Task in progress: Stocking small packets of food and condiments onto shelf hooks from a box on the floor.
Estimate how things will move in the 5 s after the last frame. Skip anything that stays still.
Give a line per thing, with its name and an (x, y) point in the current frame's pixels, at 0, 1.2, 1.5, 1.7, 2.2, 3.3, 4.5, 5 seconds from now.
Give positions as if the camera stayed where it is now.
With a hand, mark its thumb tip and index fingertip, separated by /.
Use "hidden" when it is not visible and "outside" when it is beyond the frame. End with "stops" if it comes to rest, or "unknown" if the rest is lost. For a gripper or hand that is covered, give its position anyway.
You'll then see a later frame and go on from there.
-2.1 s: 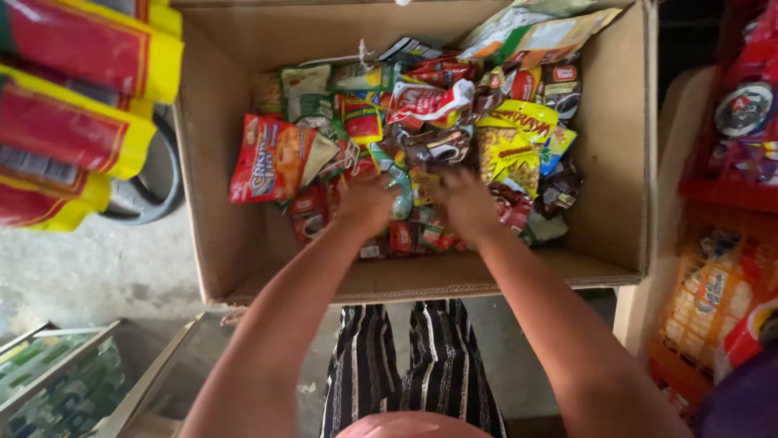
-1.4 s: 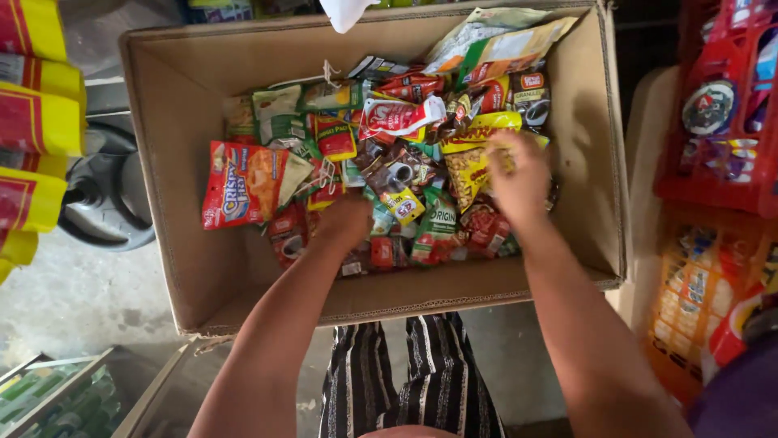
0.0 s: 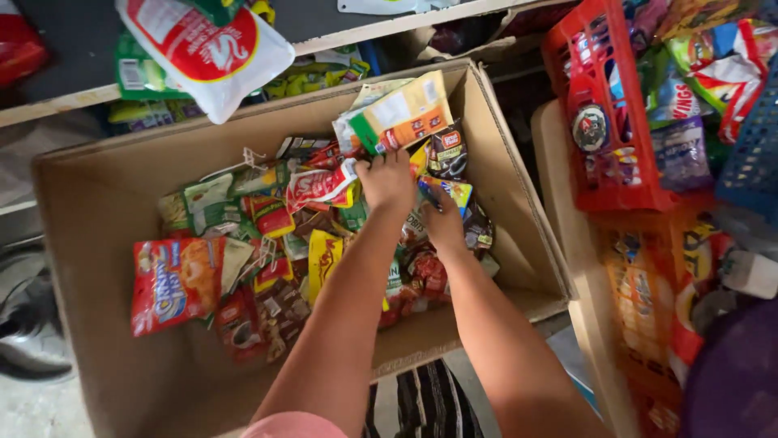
yellow and red Mang Tomas sauce pouch: (422, 170) (261, 361) hidden hidden hidden hidden hidden hidden
green and orange McCormick mix packet: (404, 114) (386, 200) (381, 226) stops
left hand: (404, 169)/(397, 158) (264, 366)/(234, 333) unknown
right hand: (424, 204)/(432, 184) (295, 323)/(276, 298) unknown

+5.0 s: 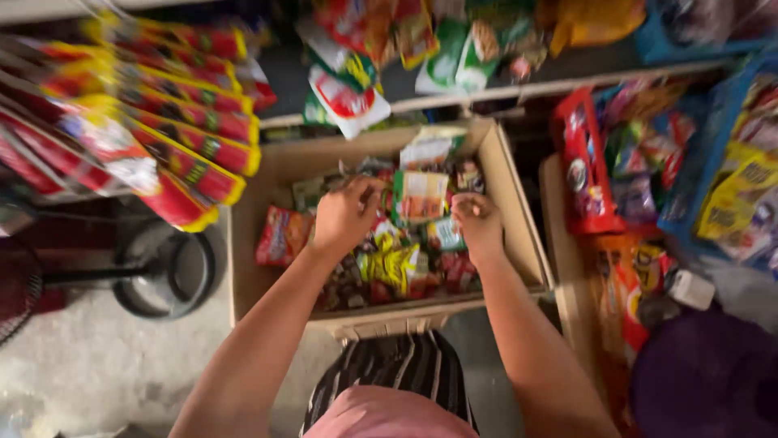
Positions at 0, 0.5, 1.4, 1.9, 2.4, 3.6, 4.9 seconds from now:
yellow and red Mang Tomas sauce pouch: hidden hidden (382, 212) (382, 212) (377, 208) (402, 255) outside
green and orange McCormick mix packet: (421, 197) (421, 197) (420, 203) (422, 218) stops
left hand: (377, 194)/(377, 188) (391, 239)/(385, 225) (396, 249)/(404, 239) (372, 295)/(382, 276) (389, 226)/(394, 212) (405, 323)/(421, 296) unknown
right hand: (455, 203)/(455, 202) (423, 252)/(423, 250) (429, 251)/(442, 226) (421, 277)/(406, 259) (429, 269)/(413, 255) (414, 238)/(395, 234) unknown

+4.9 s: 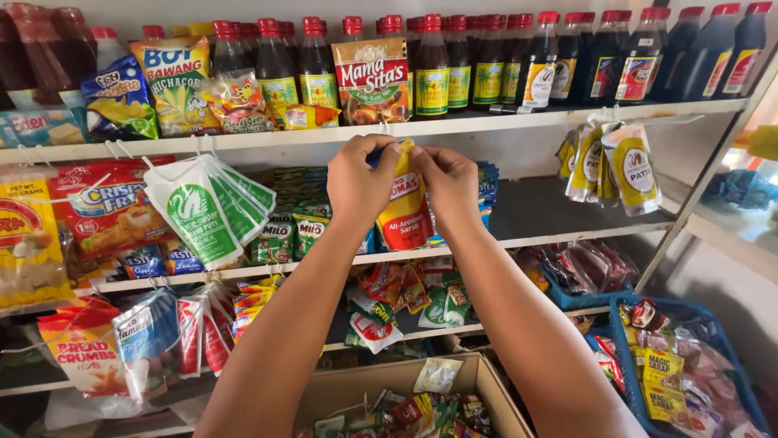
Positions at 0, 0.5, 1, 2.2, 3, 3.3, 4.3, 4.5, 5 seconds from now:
yellow Nagaraya snack packets: outside outside outside outside outside outside outside outside (396, 431)
green McCormick curry packet: (429, 405) (429, 405) (429, 405) (429, 405) (429, 405) (429, 405) (429, 405) (429, 405) (406, 391)
red and white vinegar pouch: hidden hidden hidden hidden outside outside (295, 437) stops
red and yellow Datu Puti soy sauce pouch: hidden hidden hidden hidden outside outside outside outside (384, 408)
left hand: (397, 147)/(392, 144) (385, 144)/(382, 143) (370, 161)/(362, 151) (411, 326)/(415, 316) outside outside outside outside outside
right hand: (416, 151)/(409, 153) (405, 147)/(401, 159) (400, 166)/(402, 158) (418, 325)/(413, 304) outside outside outside outside (415, 432)/(414, 417)

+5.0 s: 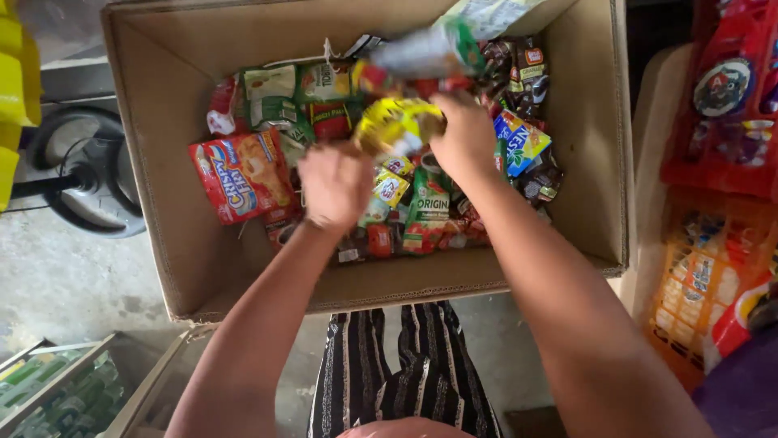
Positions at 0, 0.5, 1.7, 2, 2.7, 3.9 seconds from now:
yellow Nagaraya snack packets: (396, 125) (377, 131) stops
green and orange McCormick mix packet: (438, 99) (438, 99) (438, 99) (438, 99) hidden (399, 232)
left hand: (365, 166)/(360, 161) (380, 219)/(400, 188) (375, 192)/(374, 184) (425, 224)/(440, 207) (456, 156)/(456, 150) (424, 215)/(391, 236)
right hand: (429, 125)/(433, 101) (428, 242)/(417, 217) (494, 163)/(495, 143) (490, 171)/(528, 137) (417, 247)/(392, 227) (483, 170)/(495, 141)

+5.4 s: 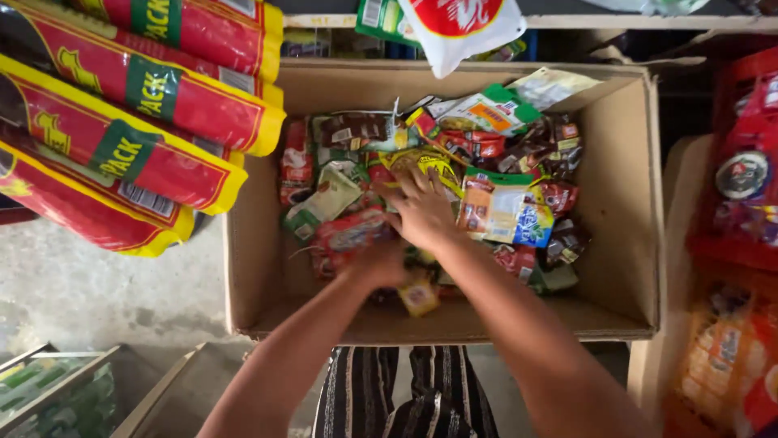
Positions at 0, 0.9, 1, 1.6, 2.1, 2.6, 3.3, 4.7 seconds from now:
red and yellow Datu Puti soy sauce pouch: hidden (390, 175) (390, 175) (390, 175) (390, 175) (390, 175) (390, 175) (455, 258)
yellow Nagaraya snack packets: (425, 168) (483, 188) (486, 187) (543, 209) stops
red and white vinegar pouch: hidden hidden hidden hidden hidden (406, 220) (495, 195) hidden
white wire hook: hidden hidden (346, 278) (346, 278) (346, 278) (378, 218) (384, 217) hidden
left hand: (417, 279)/(412, 237) (405, 256)/(393, 237) (441, 284)/(438, 247) (341, 209)/(310, 195) (321, 166)/(298, 145) (355, 202)/(353, 203) (373, 192)/(367, 194) (439, 279)/(431, 229)
right hand: (387, 215)/(378, 181) (461, 248)/(470, 235) (464, 243)/(472, 231) (453, 230)/(462, 219) (380, 289)/(355, 263) (421, 235)/(420, 222) (494, 213)/(505, 196) (483, 245)/(465, 252)

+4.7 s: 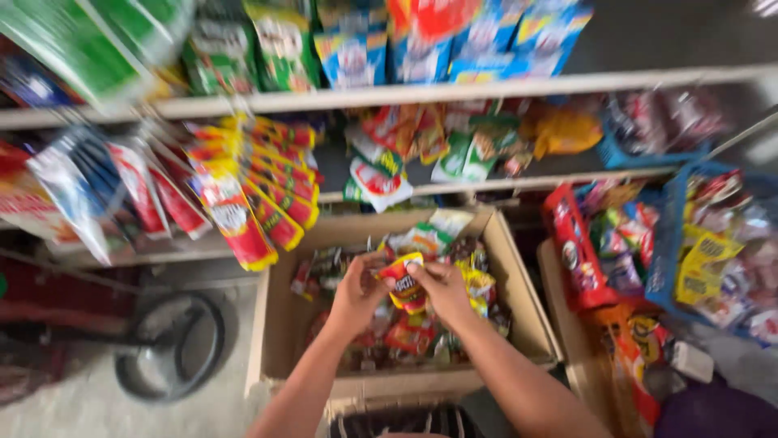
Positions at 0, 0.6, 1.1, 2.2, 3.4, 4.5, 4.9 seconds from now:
red and yellow Datu Puti soy sauce pouch: (404, 281) (432, 187) (479, 37) outside hidden hidden hidden
left hand: (395, 284)/(388, 263) (424, 120)/(419, 117) outside outside (386, 299)/(384, 290) (377, 296)/(376, 290) (385, 310)/(386, 307)
right hand: (414, 269)/(408, 278) (444, 127)/(442, 116) outside (443, 30)/outside (416, 305)/(409, 287) (385, 330)/(384, 325) (400, 316)/(395, 319)

